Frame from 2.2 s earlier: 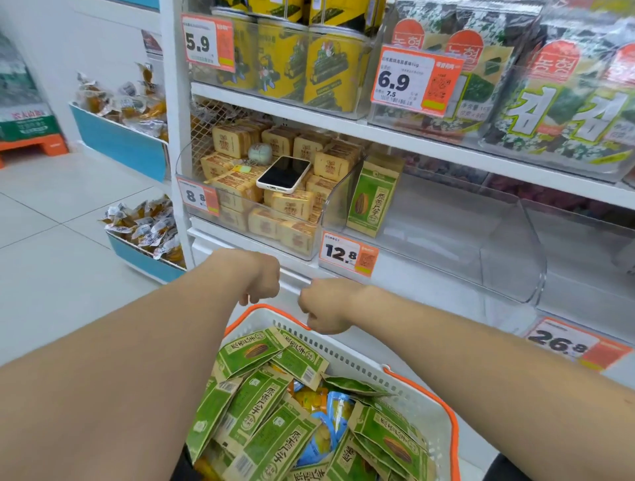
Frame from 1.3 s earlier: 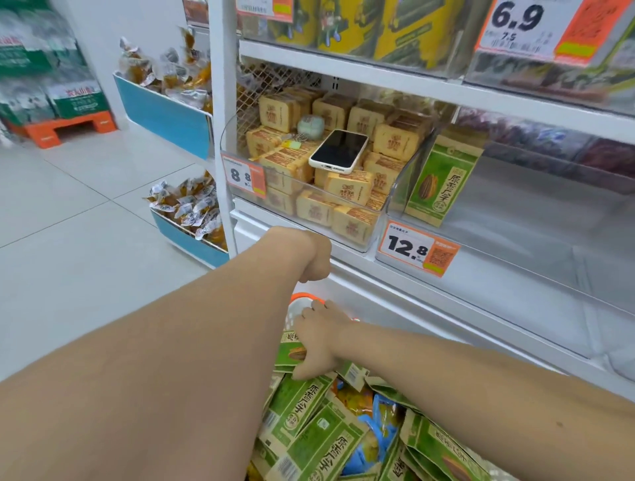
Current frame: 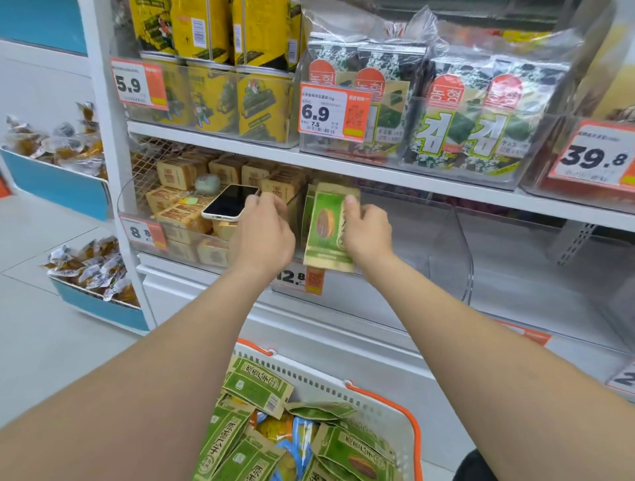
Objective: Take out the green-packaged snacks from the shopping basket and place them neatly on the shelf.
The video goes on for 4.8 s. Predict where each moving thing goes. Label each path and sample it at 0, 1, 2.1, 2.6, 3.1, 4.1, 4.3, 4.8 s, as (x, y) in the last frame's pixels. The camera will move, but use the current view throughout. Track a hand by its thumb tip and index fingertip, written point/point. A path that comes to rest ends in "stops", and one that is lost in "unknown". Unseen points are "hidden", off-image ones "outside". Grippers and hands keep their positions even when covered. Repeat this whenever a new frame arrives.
green sunflower seed packet: (330, 228) (315, 222) (321, 221) stops
green sunflower seed packet: (355, 456) (355, 456) (355, 456) (358, 446) (315, 392) (333, 247) (333, 228) (312, 229)
left hand: (276, 214)/(282, 211) (294, 243)/(289, 249) (320, 347)/(320, 355) (325, 341)/(331, 349) (310, 373)/(297, 349) (322, 212)/(316, 247) (311, 195)/(308, 218) (279, 243)/(286, 230)
right hand: (350, 195)/(348, 221) (324, 223)/(362, 210) (344, 471)/(358, 448) (357, 440)/(359, 433) (335, 364)/(321, 368) (355, 203)/(340, 234) (336, 211)/(336, 209) (317, 227)/(325, 213)

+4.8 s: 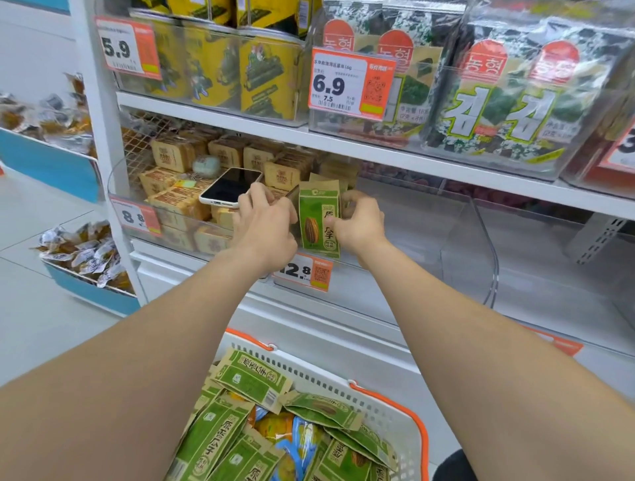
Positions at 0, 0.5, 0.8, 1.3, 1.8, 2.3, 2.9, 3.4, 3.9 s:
green sunflower seed packet: (319, 218) (321, 214) (321, 215) (318, 229) (311, 239) stops
green sunflower seed packet: (248, 459) (248, 459) (248, 459) (248, 459) (248, 459) (248, 459) outside (207, 476) (255, 395)
blue snack pouch: (288, 463) (288, 463) (288, 463) (288, 463) (288, 463) (288, 463) hidden hidden (292, 417)
left hand: (283, 233)/(292, 219) (298, 230)/(299, 224) (307, 231)/(301, 223) (308, 237)/(295, 229) (303, 272)/(282, 280) (297, 337)/(291, 342) unknown
right hand: (325, 217)/(334, 202) (324, 222)/(342, 214) (318, 229)/(339, 220) (321, 246)/(331, 237) (324, 259)/(328, 270) (325, 424)/(315, 406) (259, 468)/(269, 434) (246, 431)/(271, 417) (291, 351)/(295, 357)

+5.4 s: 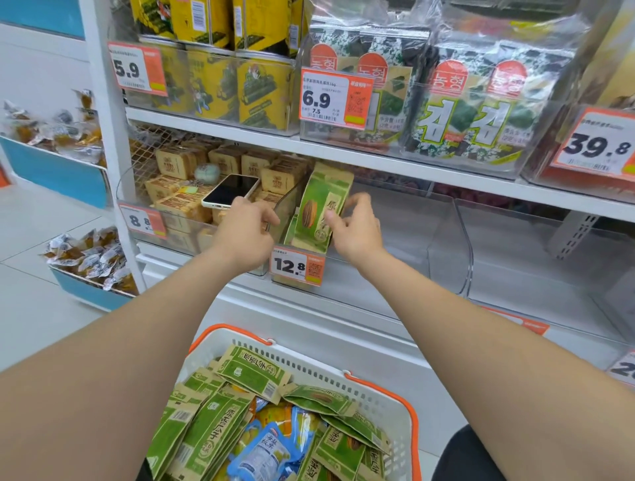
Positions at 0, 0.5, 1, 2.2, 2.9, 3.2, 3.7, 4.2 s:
green sunflower seed packet: (320, 208) (307, 227) (313, 213) (309, 213) (310, 230) stops
blue snack pouch: (264, 455) (264, 455) (264, 455) (264, 455) (264, 455) (264, 455) (255, 443) (245, 430)
left hand: (257, 236)/(277, 225) (275, 242)/(285, 242) (282, 241)/(290, 246) (285, 257)/(295, 230) (287, 268)/(266, 276) (282, 336)/(276, 335) unknown
right hand: (326, 211)/(344, 210) (308, 264)/(307, 255) (294, 247)/(349, 209) (293, 231)/(303, 228) (310, 249)/(309, 251) (319, 366)/(318, 369) unknown

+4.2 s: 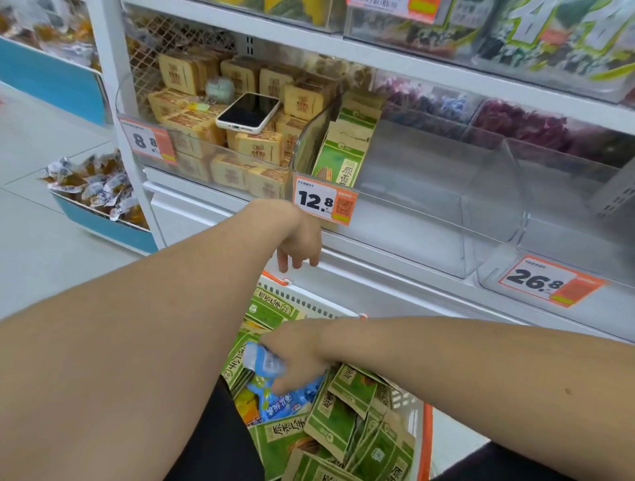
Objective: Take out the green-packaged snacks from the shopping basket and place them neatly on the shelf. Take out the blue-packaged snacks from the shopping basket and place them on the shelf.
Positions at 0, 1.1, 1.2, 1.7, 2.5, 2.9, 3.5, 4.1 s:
blue snack pouch: (263, 362) (462, 194) (462, 191) (526, 192) (601, 222) (617, 221) (631, 223) (631, 223)
left hand: (302, 252)/(314, 261) (500, 220)/(488, 220) (504, 200)/(497, 199) (565, 214)/(559, 199) outside/(593, 277) outside/(586, 281) (587, 282)/(573, 275) (411, 326)/(407, 318)
right hand: (272, 384)/(281, 355) (512, 188)/(504, 176) (512, 184)/(508, 171) (575, 172)/(560, 171) (601, 212)/outside outside (610, 211)/(599, 211) (446, 273)/(448, 278)

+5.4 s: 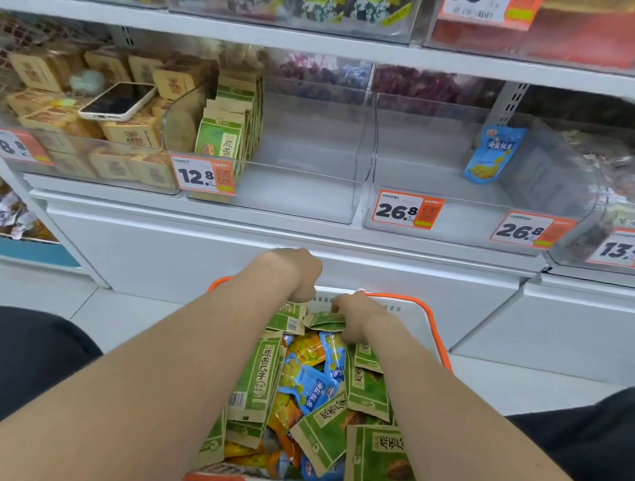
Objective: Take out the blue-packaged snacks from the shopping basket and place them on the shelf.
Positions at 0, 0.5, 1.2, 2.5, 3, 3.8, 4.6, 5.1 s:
green sunflower seed packet: (324, 321) (312, 300) (278, 230) (215, 108) (211, 121) (196, 127) stops
green sunflower seed packet: (256, 377) (256, 377) (256, 377) (256, 377) (256, 377) (256, 377) (241, 355) (238, 295)
left hand: (307, 285)/(301, 285) (280, 301)/(314, 257) (268, 183)/(257, 198) (195, 149)/(188, 67) (202, 146)/(196, 92) (251, 190)/(254, 200) (255, 221)/(255, 233) (229, 271)/(234, 256)
right hand: (348, 333)/(335, 312) (331, 284)/(326, 286) (283, 197)/(280, 231) (219, 131)/(226, 121) (209, 147)/(232, 150) (259, 277)/(258, 277) (252, 324)/(252, 328) (266, 269)/(262, 279)

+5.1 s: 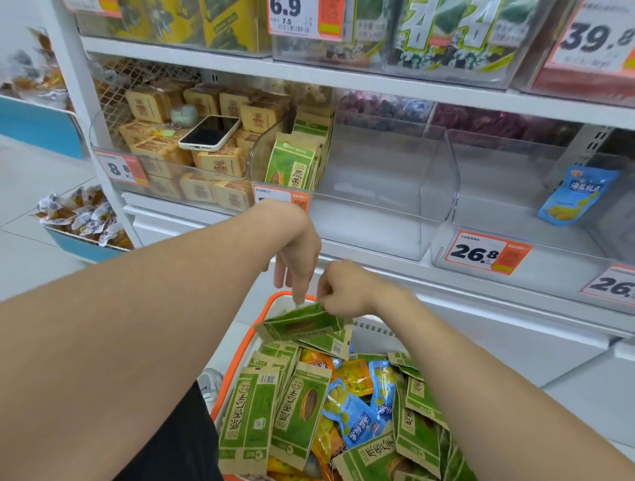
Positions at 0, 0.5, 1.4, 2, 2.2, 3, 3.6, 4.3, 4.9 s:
green sunflower seed packet: (301, 322) (309, 257) (324, 129) (295, 162) (297, 159) (298, 156) (304, 163) (281, 167) (281, 167)
green sunflower seed packet: (249, 420) (249, 420) (249, 420) (249, 420) (249, 420) (249, 420) (249, 420) (249, 420) (246, 368)
left hand: (301, 300)/(302, 284) (321, 237)/(316, 240) (262, 180)/(277, 152) (267, 167)/(287, 114) (274, 175)/(293, 132) (273, 177)/(288, 126) (284, 158)/(294, 137) (283, 270)/(284, 277) (291, 253)/(298, 261)
right hand: (332, 300)/(327, 309) (348, 203)/(348, 211) (334, 135)/(344, 127) (282, 176)/(296, 181) (281, 181)/(304, 180) (292, 186)/(285, 174) (331, 173)/(331, 184) (301, 383)/(258, 361) (263, 386)/(264, 358)

